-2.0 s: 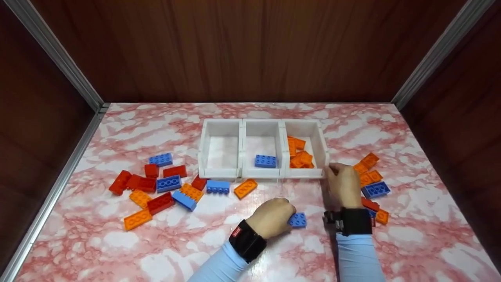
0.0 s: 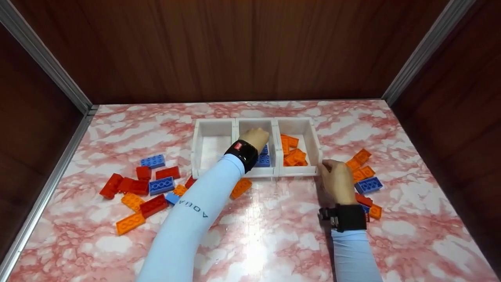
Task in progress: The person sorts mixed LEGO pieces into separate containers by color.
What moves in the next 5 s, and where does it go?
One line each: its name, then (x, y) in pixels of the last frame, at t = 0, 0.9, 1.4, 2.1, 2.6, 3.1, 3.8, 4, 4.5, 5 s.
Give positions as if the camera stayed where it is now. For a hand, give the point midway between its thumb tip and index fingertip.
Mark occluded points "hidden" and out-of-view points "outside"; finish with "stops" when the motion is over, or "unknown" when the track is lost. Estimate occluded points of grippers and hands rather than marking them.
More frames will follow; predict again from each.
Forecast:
left hand: (268, 134) (204, 144) (199, 155) stops
right hand: (322, 160) (323, 160) (322, 160) (322, 161) (322, 161) (323, 160) (323, 161) (323, 161) (370, 170) (361, 197)

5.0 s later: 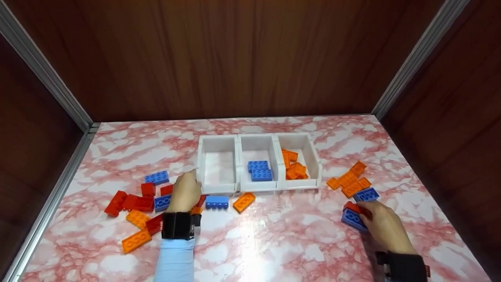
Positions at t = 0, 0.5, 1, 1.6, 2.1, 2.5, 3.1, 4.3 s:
red 2x4 LEGO brick: (356, 209) (356, 206) (278, 169) (219, 177) (225, 179) stops
left hand: (203, 173) (204, 175) (203, 172) (203, 172) (203, 172) (203, 172) (203, 172) (153, 187)
right hand: (360, 208) (361, 203) (284, 168) (228, 172) (256, 163) (318, 162) (323, 166) (323, 167)

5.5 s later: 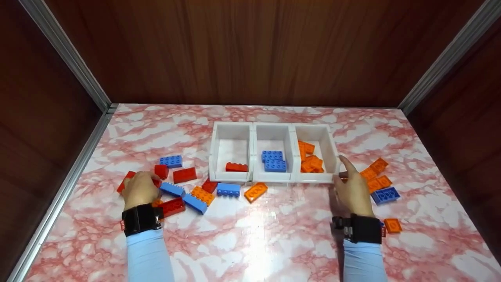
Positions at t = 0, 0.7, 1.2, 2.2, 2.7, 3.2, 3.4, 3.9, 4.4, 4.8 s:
red 2x4 LEGO brick: (157, 183) (221, 158) (246, 158) (241, 161) stops
red 2x4 LEGO brick: (125, 183) (125, 183) (125, 183) (125, 183) (127, 183) (129, 177) (142, 159) (228, 139) (245, 152) (246, 153)
left hand: (165, 182) (228, 152) (248, 154) (136, 157) (129, 174) (135, 172) (151, 155) (231, 138) (245, 142) (245, 148)

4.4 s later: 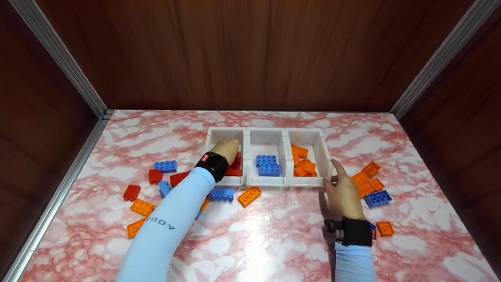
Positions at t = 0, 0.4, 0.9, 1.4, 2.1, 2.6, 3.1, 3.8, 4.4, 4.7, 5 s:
small red LEGO brick: (155, 175) (155, 175) (155, 175) (155, 175) (155, 173) (194, 150) (220, 157) (224, 166) stops
left hand: (239, 147) (239, 152) (226, 133) (168, 157) (159, 174) (200, 147) (227, 152) (229, 159) (222, 162) (195, 159) (160, 165)

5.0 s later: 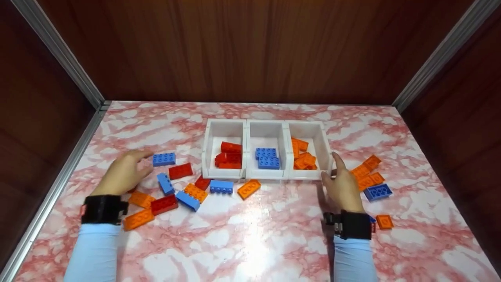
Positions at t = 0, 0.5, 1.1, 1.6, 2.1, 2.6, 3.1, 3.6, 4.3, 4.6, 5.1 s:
small red LEGO brick: (130, 184) (130, 183) (132, 176) (181, 136) (229, 131) (240, 140) (240, 141) (236, 141) stops
left hand: (159, 157) (139, 178) (142, 173) (187, 135) (231, 133) (241, 131) (244, 134) (237, 121) (192, 154) (190, 164) (189, 167)

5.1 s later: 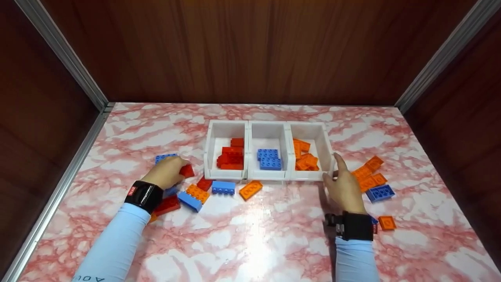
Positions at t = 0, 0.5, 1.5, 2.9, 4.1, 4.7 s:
red 2x4 LEGO brick: (186, 170) (200, 139) hidden (223, 142) stops
left hand: (191, 167) (207, 137) (237, 129) (223, 127) (211, 174) (208, 183)

